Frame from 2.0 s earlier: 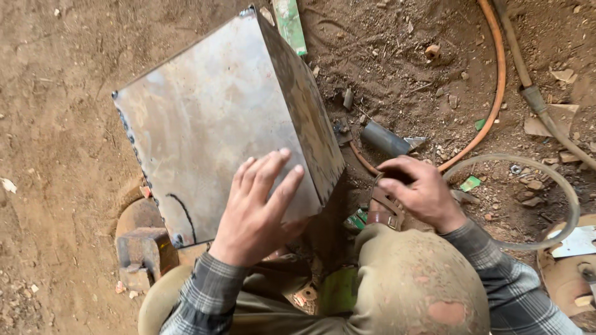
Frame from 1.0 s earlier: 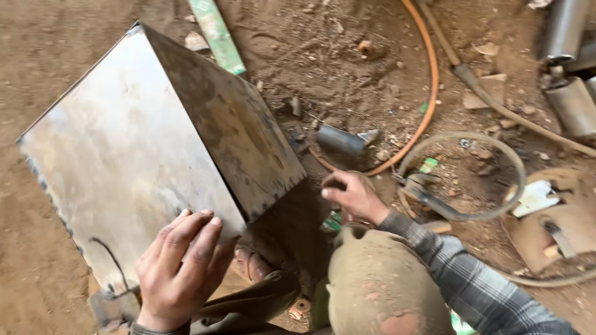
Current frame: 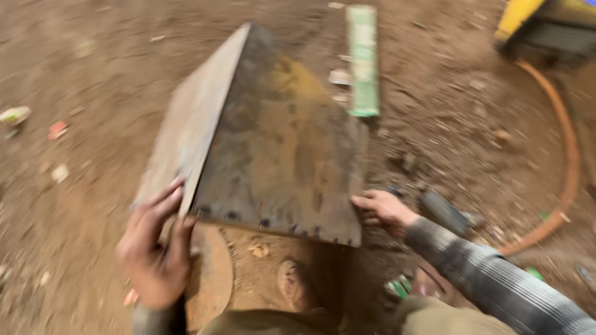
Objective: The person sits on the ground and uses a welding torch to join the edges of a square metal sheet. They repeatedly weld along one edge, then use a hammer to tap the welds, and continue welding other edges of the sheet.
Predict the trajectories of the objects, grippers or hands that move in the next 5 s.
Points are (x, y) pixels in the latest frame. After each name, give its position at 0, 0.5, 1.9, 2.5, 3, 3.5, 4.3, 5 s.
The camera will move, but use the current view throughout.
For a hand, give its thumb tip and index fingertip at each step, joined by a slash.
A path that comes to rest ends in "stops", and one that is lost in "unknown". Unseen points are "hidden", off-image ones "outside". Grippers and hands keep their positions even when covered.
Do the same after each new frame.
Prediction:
square sheet-metal box: (256, 149) (240, 155) (245, 163) (246, 150) (240, 156) (246, 164) (278, 202) (286, 201)
left hand: (190, 214)/(179, 193) (121, 223)/(114, 211) (118, 205)/(116, 187) (122, 197)/(116, 182) (137, 238)/(134, 209) (197, 271)/(184, 242) (321, 321)/(331, 302) (339, 326)/(346, 294)
right hand: (352, 196)/(353, 200) (346, 207)/(344, 206) (336, 249)/(337, 247) (355, 198)/(340, 198) (342, 192)/(334, 192) (359, 201)/(348, 204) (401, 232)/(400, 230) outside

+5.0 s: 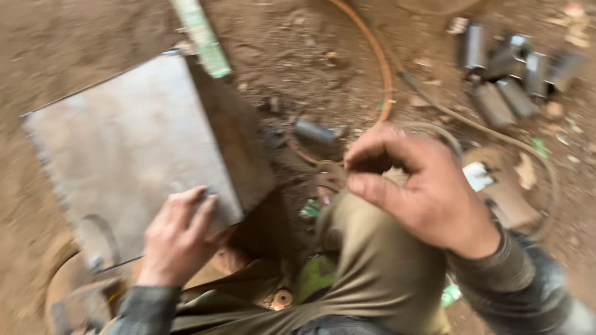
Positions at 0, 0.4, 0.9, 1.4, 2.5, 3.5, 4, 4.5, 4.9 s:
welding electrode holder: hidden hidden hidden hidden hidden (383, 171) (382, 151) (383, 157) (383, 160)
left hand: (225, 229)/(211, 196) (226, 224)/(211, 198) (223, 220)/(207, 197) (243, 218)/(222, 171) (233, 172)/(220, 142) (203, 183)/(192, 168) (240, 176)/(202, 143) (238, 175)/(205, 141) (240, 177)/(207, 146)
right hand: (337, 189)/(334, 167) (230, 165)/(238, 162) (231, 162)/(237, 158) (230, 149)/(228, 145) (282, 139)/(276, 113) (386, 180)/(392, 174) (375, 162)/(393, 148) (347, 150)/(354, 147) (260, 89)/(267, 94)

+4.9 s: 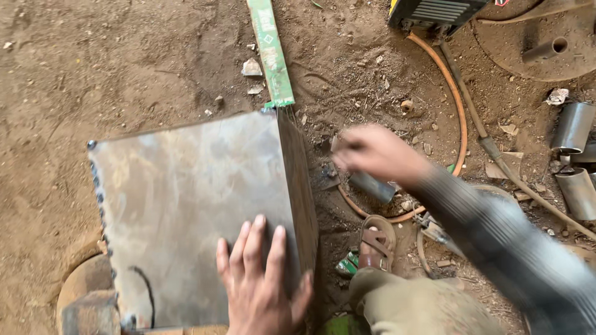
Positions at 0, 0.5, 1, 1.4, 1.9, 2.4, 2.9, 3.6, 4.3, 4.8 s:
thin welding rod: hidden hidden (343, 92) (530, 257) outside (560, 230) (506, 222) (452, 197) (470, 185) (300, 290)
green electrode packet: (270, 50) (270, 50) (282, 36) (307, 69) stops
right hand: (344, 160)/(349, 166) (288, 105)/(291, 105) (349, 106)/(350, 98) (517, 265)/(515, 257) outside (363, 225)/(356, 225) (352, 222)/(346, 221) (348, 208)/(343, 204) (307, 242)/(311, 240) (291, 262)/(283, 253)

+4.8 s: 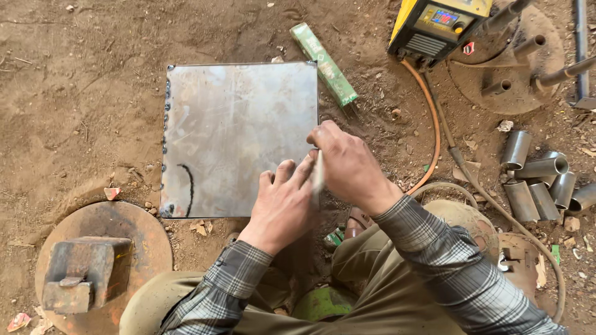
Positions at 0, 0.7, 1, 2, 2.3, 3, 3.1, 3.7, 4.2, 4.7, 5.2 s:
thin welding rod: (318, 177) (278, 187) (298, 189) (346, 183) (371, 142) (368, 150) (340, 172) (285, 156) (333, 111) (558, 75) (413, 135)
left hand: (319, 210)/(315, 161) (309, 167)/(311, 160) (312, 167)/(313, 156) (332, 162)/(336, 147) (321, 160)/(317, 135) (324, 176)/(316, 153) (324, 179)/(318, 154) (324, 181)/(320, 157) (323, 173)/(314, 146) (320, 176)/(315, 157) (320, 179)/(316, 149)
right hand: (318, 147)/(314, 139) (334, 77)/(342, 64) (238, 101)/(235, 48) (364, 171)/(352, 129) (347, 149)/(341, 139) (349, 154)/(346, 141) (346, 152)/(342, 151) (304, 125)/(302, 130) (327, 93)/(329, 124) (483, 69)/(477, 107) (390, 151)/(393, 138)

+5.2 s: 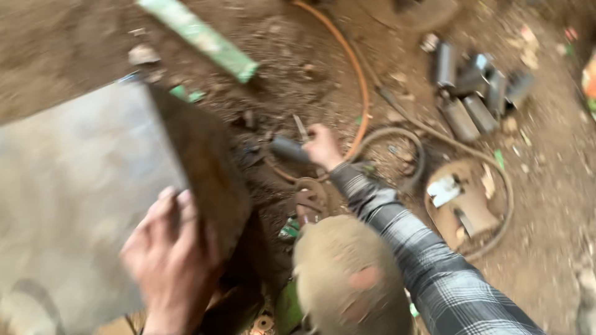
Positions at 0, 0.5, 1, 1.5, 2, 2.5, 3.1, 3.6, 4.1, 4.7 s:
welding electrode holder: hidden (370, 185) (375, 175) (402, 204) (379, 218) (362, 220) (364, 219) (345, 224) (361, 227) (360, 221)
thin welding rod: (302, 128) (264, 151) (217, 179) (156, 216) stops
left hand: (207, 227)/(184, 195) (201, 230)/(181, 198) (202, 217)/(181, 184) (201, 223)/(177, 187) (203, 225)/(177, 188) (205, 224)/(179, 188) (204, 225)/(179, 187) (206, 223)/(186, 185) stops
right hand: (295, 140)/(295, 122) (375, 158)/(380, 137) (372, 185)/(382, 164) (435, 225)/(428, 168) (410, 229)/(401, 177) (398, 231)/(390, 176) (399, 231)/(392, 179) (384, 235)/(376, 179) (398, 238)/(392, 181) (397, 232)/(391, 177)

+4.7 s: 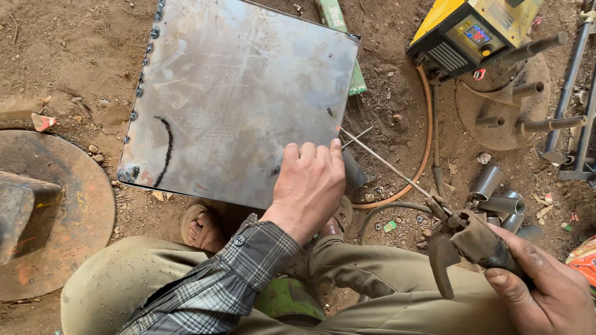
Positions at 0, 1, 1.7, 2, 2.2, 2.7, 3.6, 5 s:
welding electrode holder: (479, 244) (507, 238) (478, 271) (486, 278) (486, 279) (479, 279) (474, 275) (386, 212)
left hand: (325, 169)/(335, 136) (326, 173)/(337, 141) (288, 218)/(304, 188) (293, 221)/(305, 185) (302, 221)/(306, 188) (304, 223)/(305, 190) (301, 232)/(296, 224) (258, 280)/(253, 278)
right hand: (490, 270)/(499, 227) (512, 270)/(520, 229) (499, 299)/(496, 250) (503, 302)/(499, 255) (502, 309)/(498, 258) (494, 307)/(488, 253) (490, 298)/(484, 255) (376, 211)/(398, 210)

